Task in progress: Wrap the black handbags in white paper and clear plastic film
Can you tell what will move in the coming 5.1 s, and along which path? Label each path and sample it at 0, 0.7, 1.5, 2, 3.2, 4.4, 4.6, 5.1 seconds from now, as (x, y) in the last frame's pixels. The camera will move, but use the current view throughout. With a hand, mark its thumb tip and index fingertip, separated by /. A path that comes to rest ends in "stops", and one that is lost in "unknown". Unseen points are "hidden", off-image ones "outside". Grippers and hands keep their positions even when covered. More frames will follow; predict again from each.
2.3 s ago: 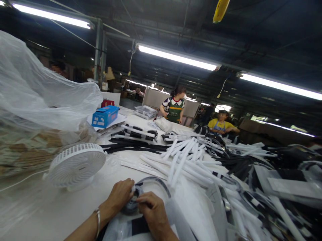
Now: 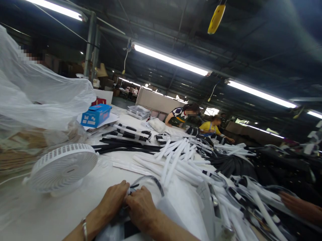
coiled grey strap: (126, 202) (124, 207) (126, 207) (123, 206) (125, 207) (123, 207) stops
left hand: (123, 194)/(128, 193) (122, 191)/(124, 193) (124, 199)/(126, 196) (121, 195)/(128, 190) (122, 200)/(127, 185) (123, 195)/(123, 190) (123, 193)/(122, 190) (127, 186)/(122, 192)
right hand: (126, 209)/(126, 208) (127, 194)/(127, 194) (134, 189)/(130, 190) (128, 186)/(131, 184) (125, 187)/(125, 187) (125, 193)/(121, 192) (125, 194)/(122, 193) (125, 195)/(123, 194)

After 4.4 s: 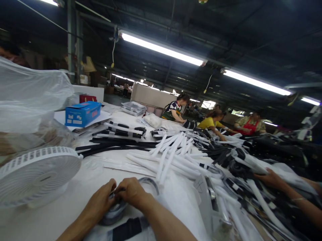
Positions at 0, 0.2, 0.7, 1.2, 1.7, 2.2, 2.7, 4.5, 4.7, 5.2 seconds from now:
coiled grey strap: (114, 211) (113, 210) (113, 211) (110, 208) (111, 211) (118, 216) (120, 227) (123, 217) stops
left hand: (114, 197)/(113, 193) (113, 196)/(113, 193) (117, 188)/(112, 195) unknown
right hand: (116, 196)/(112, 195) (116, 196)/(113, 195) (116, 197)/(114, 197) (112, 198)/(113, 198) (114, 196)/(114, 200) (125, 205)/(125, 201) (128, 213)/(129, 202) (229, 218)/(229, 225) (229, 218)/(226, 221) (233, 217)/(230, 218)

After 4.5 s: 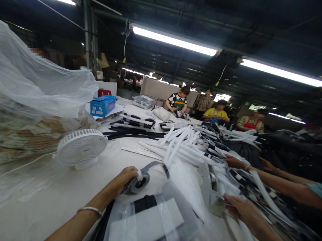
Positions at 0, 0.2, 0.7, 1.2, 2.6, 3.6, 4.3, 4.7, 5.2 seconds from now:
coiled grey strap: (139, 181) (140, 181) (139, 182) (140, 182) (135, 184) (140, 181) (143, 181) (145, 178) (145, 181)
left hand: (139, 175)/(140, 176) (140, 175)/(140, 176) (140, 175)/(140, 176) (141, 175)/(140, 175) (141, 178)/(140, 176) (142, 177)/(141, 169) (140, 182)/(143, 171) (137, 176)/(138, 165) (137, 188)/(139, 173)
right hand: (225, 195)/(225, 201) (226, 195)/(223, 198) (229, 195)/(227, 196) (228, 211)/(233, 218) (142, 172)/(146, 163) (139, 174)/(136, 174) (141, 185)/(142, 177) (143, 178)/(144, 171) (173, 196)/(169, 181)

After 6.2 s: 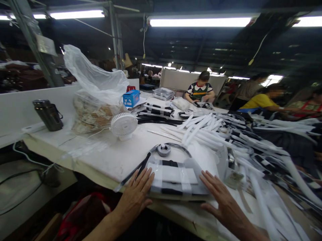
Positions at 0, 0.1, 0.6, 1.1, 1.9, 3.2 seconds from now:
black handbag wrapped in paper and film: (171, 177) (172, 175) (170, 166) stops
left hand: (150, 198)/(155, 174) (147, 187)/(154, 170) (170, 186)/(172, 158) (168, 185)/(170, 162) (167, 183)/(171, 171) (162, 180)/(165, 158)
right hand: (203, 199)/(201, 176) (200, 196)/(195, 178) (174, 194)/(171, 166) (172, 185)/(170, 164) (184, 164)/(182, 164) (182, 191)/(181, 165)

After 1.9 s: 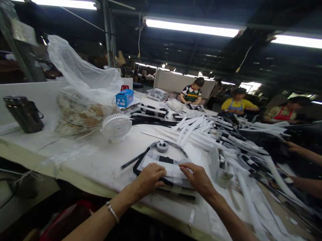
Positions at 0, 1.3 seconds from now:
left hand: (163, 186)/(167, 174) (157, 183)/(161, 160)
right hand: (181, 167)/(178, 167) (178, 194)/(177, 167)

